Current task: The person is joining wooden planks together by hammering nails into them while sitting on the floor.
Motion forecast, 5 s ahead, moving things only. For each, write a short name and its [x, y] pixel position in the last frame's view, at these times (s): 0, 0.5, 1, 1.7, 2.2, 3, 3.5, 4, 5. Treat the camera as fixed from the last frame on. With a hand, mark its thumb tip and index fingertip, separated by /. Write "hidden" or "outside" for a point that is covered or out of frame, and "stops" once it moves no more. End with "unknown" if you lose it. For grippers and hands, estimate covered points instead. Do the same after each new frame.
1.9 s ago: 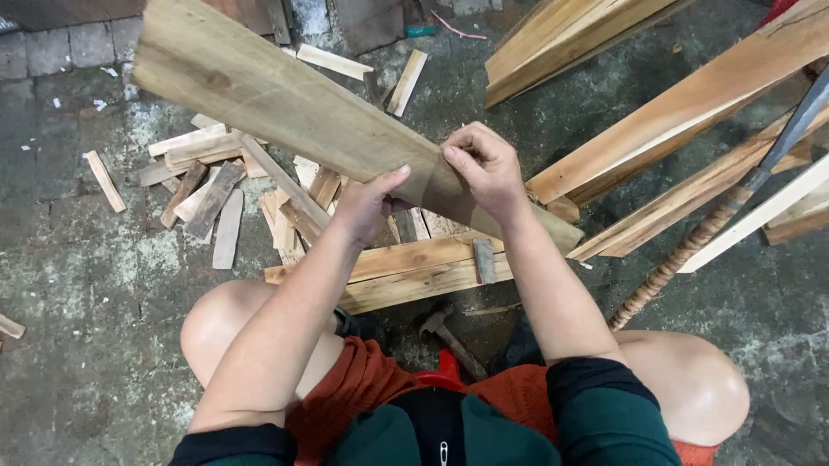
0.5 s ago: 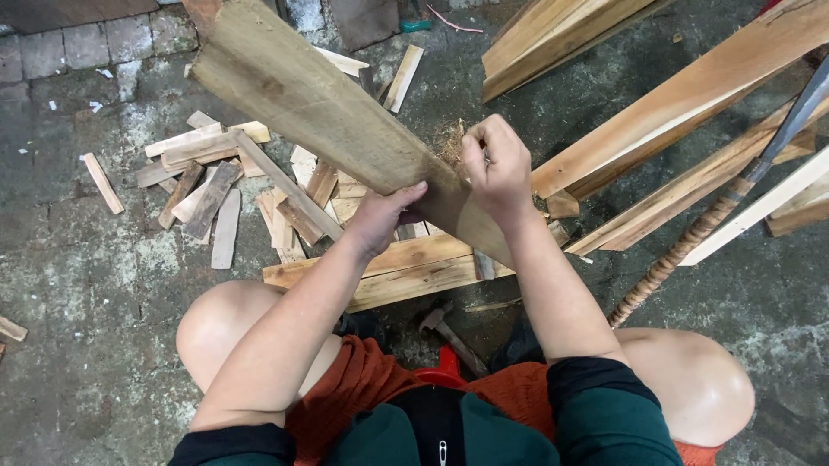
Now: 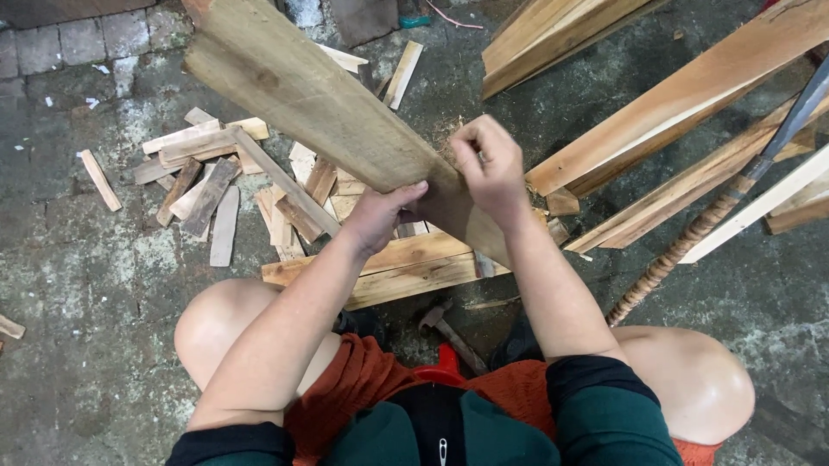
pale wooden plank: [356, 133] [345, 116] [330, 130] [315, 128] [324, 127] [315, 103] [309, 117] [305, 111] [306, 108]
left hand: [428, 188]/[416, 172] [368, 125]/[351, 110] [371, 146]/[342, 113] [374, 167]/[339, 97] [357, 170]/[344, 99] [211, 130]/[186, 55] [314, 138]/[300, 78] [301, 132]/[285, 76] [294, 128]/[287, 81]
right hand: [453, 139]/[452, 145] [450, 175]/[447, 172] [419, 179]/[424, 158] [541, 105]/[541, 131] [410, 177]/[405, 159] [555, 113]/[643, 90] [566, 123]/[579, 96] [532, 126]/[532, 124] [556, 123]/[558, 128]

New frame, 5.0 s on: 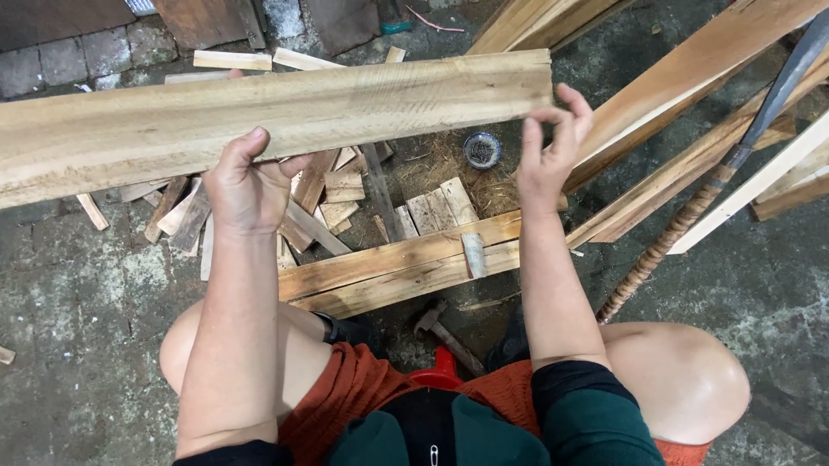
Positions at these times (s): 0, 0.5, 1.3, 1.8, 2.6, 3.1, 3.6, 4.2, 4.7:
left hand: [259, 136]/[251, 89] [259, 126]/[259, 137] [258, 127]/[260, 141] [261, 120]/[261, 131] [269, 130]/[265, 138] [265, 132]/[266, 139] [269, 131]/[269, 136] [272, 130]/[276, 129] [300, 132]/[297, 139]
right hand: [529, 117]/[532, 121] [522, 117]/[530, 107] [541, 118]/[536, 123] [571, 115]/[560, 117] [541, 121]/[536, 133] [581, 129]/[573, 137] [549, 118]/[550, 125] [548, 113]/[548, 123] [444, 147]/[446, 142]

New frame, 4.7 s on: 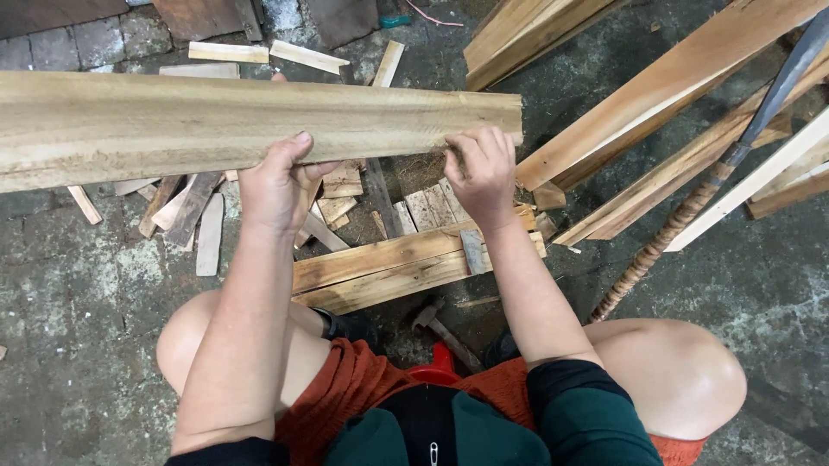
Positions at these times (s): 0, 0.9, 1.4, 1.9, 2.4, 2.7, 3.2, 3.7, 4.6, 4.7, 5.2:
pale wooden plank: [266, 124] [266, 141] [271, 148] [268, 145] [268, 138] [268, 130] [282, 120] [278, 122] [272, 122] stops
thin wood splinter: hidden hidden hidden hidden hidden hidden [538, 138] [514, 132] hidden hidden hidden
left hand: [303, 128]/[300, 136] [343, 138]/[334, 121] [358, 145]/[335, 124] [349, 142]/[334, 125] [338, 145]/[325, 127] [315, 149]/[315, 144] [300, 139]/[295, 148] [294, 129]/[289, 141] [251, 132]/[255, 139] [246, 135]/[253, 134] [249, 128]/[252, 131]
right hand: [446, 145]/[449, 139] [465, 149]/[466, 154] [473, 149]/[475, 152] [456, 160]/[473, 159] [467, 149]/[472, 161] [493, 138]/[490, 152] [560, 128]/[555, 147] [483, 156]/[513, 143] [525, 142]/[525, 170] [535, 139]/[534, 167] [556, 121]/[557, 149]

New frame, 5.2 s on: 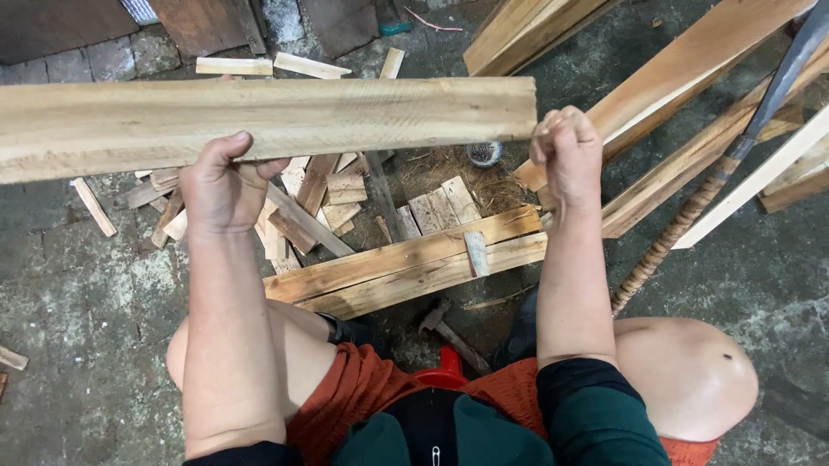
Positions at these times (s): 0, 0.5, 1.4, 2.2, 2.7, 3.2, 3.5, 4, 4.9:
thin wood splinter: hidden [538, 118] [540, 125] [580, 109] [575, 116] [571, 123] [564, 119] hidden hidden
left hand: [242, 130]/[246, 133] [248, 139]/[251, 138] [223, 138]/[231, 134] [236, 136]/[244, 134] [279, 139]/[279, 140] [241, 141]/[235, 155] [217, 142]/[209, 111] [239, 140]/[231, 139] [288, 143]/[281, 146]
right hand: [553, 114]/[555, 142] [501, 125]/[508, 142] [574, 109]/[555, 132] [557, 110]/[541, 131] [554, 121]/[549, 144] [538, 125]/[524, 126] [531, 135]/[519, 142] [529, 141]/[531, 136] [447, 160]/[449, 167]

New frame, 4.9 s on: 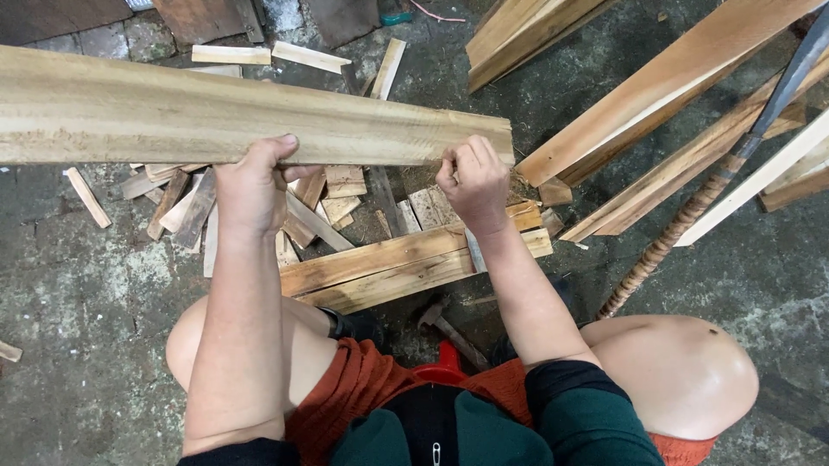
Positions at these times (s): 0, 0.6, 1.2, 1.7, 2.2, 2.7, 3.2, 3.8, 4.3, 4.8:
pale wooden plank: [262, 123] [271, 137] [289, 165] [269, 140] [288, 137] [382, 176] [397, 224] [409, 220] [408, 222] [398, 227]
left hand: [290, 135]/[283, 139] [323, 153]/[313, 151] [377, 158]/[357, 150] [301, 148]/[264, 108] [329, 145]/[306, 135] [399, 221]/[403, 205] [251, 179]/[233, 142] [233, 257]/[226, 260] [257, 271]/[253, 272] [262, 271]/[250, 276]
right hand: [451, 155]/[453, 162] [463, 153]/[467, 157] [494, 145]/[499, 147] [566, 163]/[571, 163] [486, 128]/[443, 146] [479, 165]/[461, 165] [454, 211]/[446, 219] [451, 213]/[454, 219] [450, 220]/[456, 223] [551, 185]/[558, 186]

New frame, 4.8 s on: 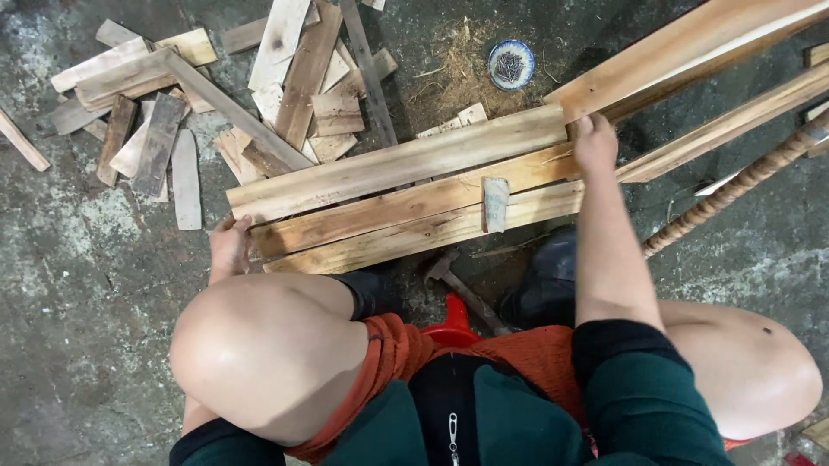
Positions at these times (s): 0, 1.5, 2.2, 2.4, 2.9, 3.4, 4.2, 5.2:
pale wooden plank: [402, 164] [428, 159] [410, 165] [406, 168] [405, 166] [414, 161] [405, 164] [402, 162]
left hand: [245, 214]/[231, 217] [255, 227]/[255, 214] [248, 224]/[245, 215] [244, 227]/[241, 217] [241, 225]/[237, 218] [247, 224]/[243, 216] [246, 227]/[241, 217] [231, 221]/[228, 213]
right hand: [583, 118]/[589, 118] [587, 137]/[585, 130] [581, 155]/[583, 136] [577, 153]/[583, 133] [576, 152]/[581, 133] [577, 138]/[584, 131] [528, 126]/[547, 114] [407, 187]/[401, 140]

